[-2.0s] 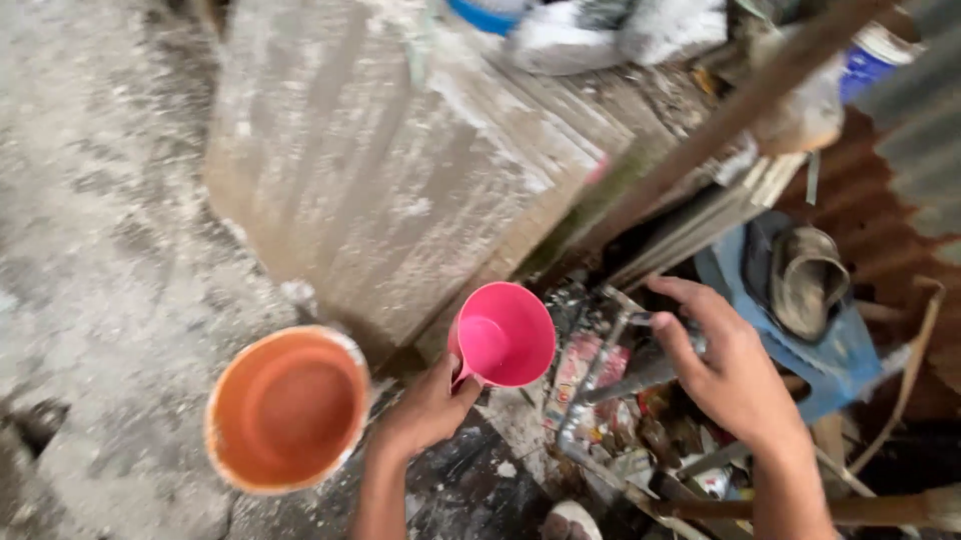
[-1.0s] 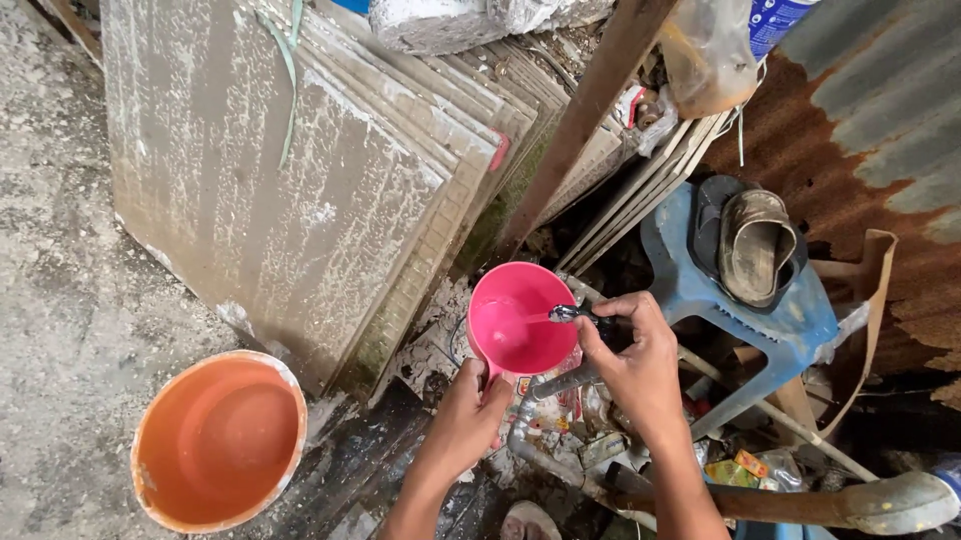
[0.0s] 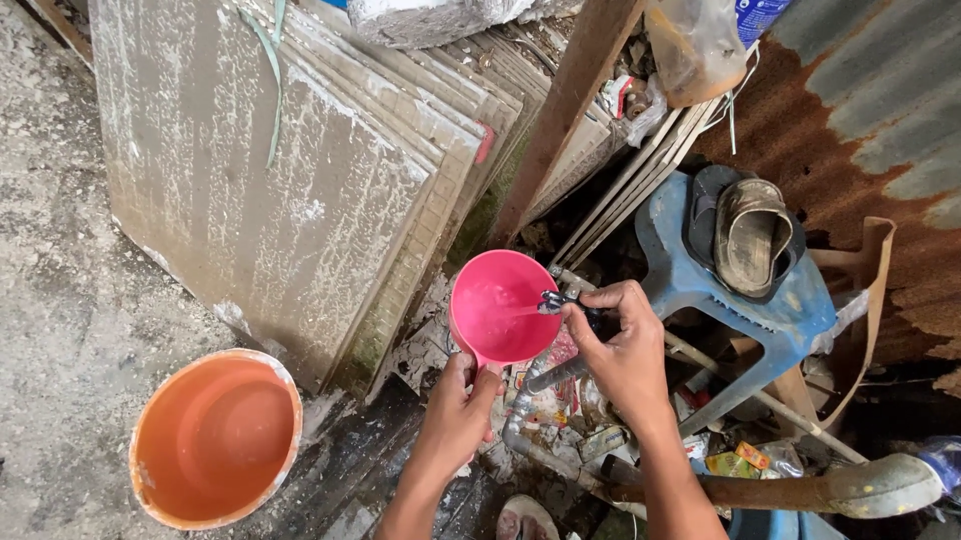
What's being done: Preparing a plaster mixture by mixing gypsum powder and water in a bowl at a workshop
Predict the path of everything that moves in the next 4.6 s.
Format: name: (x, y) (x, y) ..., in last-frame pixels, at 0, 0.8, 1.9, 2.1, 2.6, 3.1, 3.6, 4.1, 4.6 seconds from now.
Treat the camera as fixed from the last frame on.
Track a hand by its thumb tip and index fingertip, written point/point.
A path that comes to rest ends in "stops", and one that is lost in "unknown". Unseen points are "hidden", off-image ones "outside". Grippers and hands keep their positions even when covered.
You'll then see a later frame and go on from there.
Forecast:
pink plastic water dipper: (505, 309) (496, 312) (500, 316) (497, 315) (499, 318) (496, 319) (498, 320) (467, 328) (273, 358)
left hand: (491, 374)/(486, 351) (484, 376)/(487, 368) (484, 379)/(488, 370) (482, 380)/(485, 372) (485, 384)/(491, 379) (483, 384)/(488, 385) (483, 383)/(488, 378) (460, 386)/(456, 397) (285, 421)/(278, 448)
right hand: (567, 307)/(586, 306) (585, 297)/(563, 279) (590, 299)/(565, 289) (590, 300)/(564, 294) (594, 302)/(564, 296) (594, 302)/(564, 298) (598, 314)/(570, 327) (603, 309)/(579, 326) (395, 358)/(357, 378)

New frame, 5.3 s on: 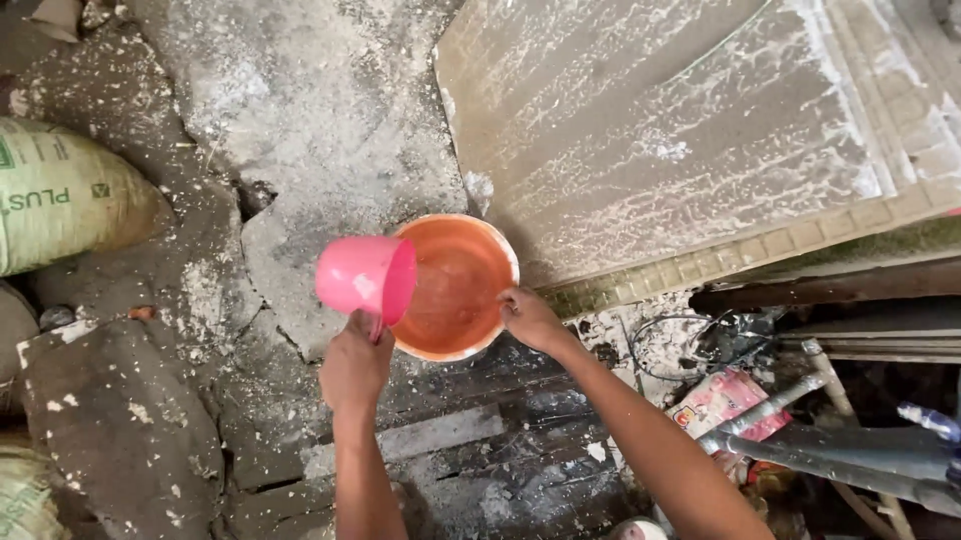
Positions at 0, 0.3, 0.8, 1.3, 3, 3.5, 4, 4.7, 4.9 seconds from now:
pink plastic water dipper: (366, 279) (386, 274) (472, 83) outside outside outside outside hidden hidden
orange plastic bowl: (447, 287) (447, 287) (447, 287) (447, 287) (417, 307) outside hidden hidden hidden
left hand: (390, 336)/(381, 339) (404, 335)/(389, 318) (490, 215)/(483, 156) outside (343, 300)/(346, 319) unknown
right hand: (497, 311)/(493, 302) (501, 305)/(494, 295) (639, 280)/(615, 253) (674, 350)/(655, 327) (508, 284)/(508, 298) unknown

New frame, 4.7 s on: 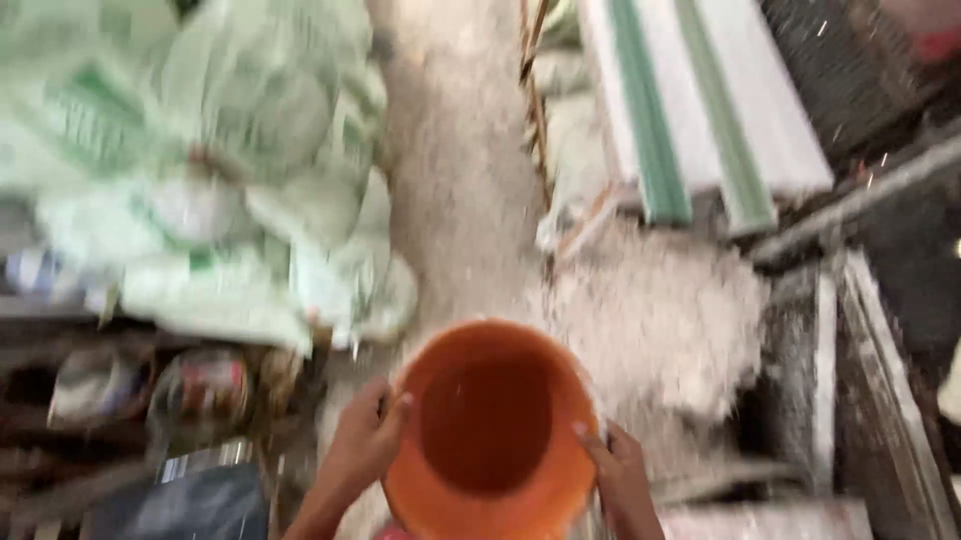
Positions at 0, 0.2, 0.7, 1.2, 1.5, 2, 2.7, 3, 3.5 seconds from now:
orange plastic bowl: (490, 432) (508, 252) outside outside outside outside outside outside outside
left hand: (406, 398)/(383, 422) (439, 247)/(422, 268) (419, 24)/(406, 36) outside outside outside outside outside outside
right hand: (574, 428)/(566, 429) (582, 287)/(575, 287) (531, 26)/(526, 31) outside outside outside outside outside outside

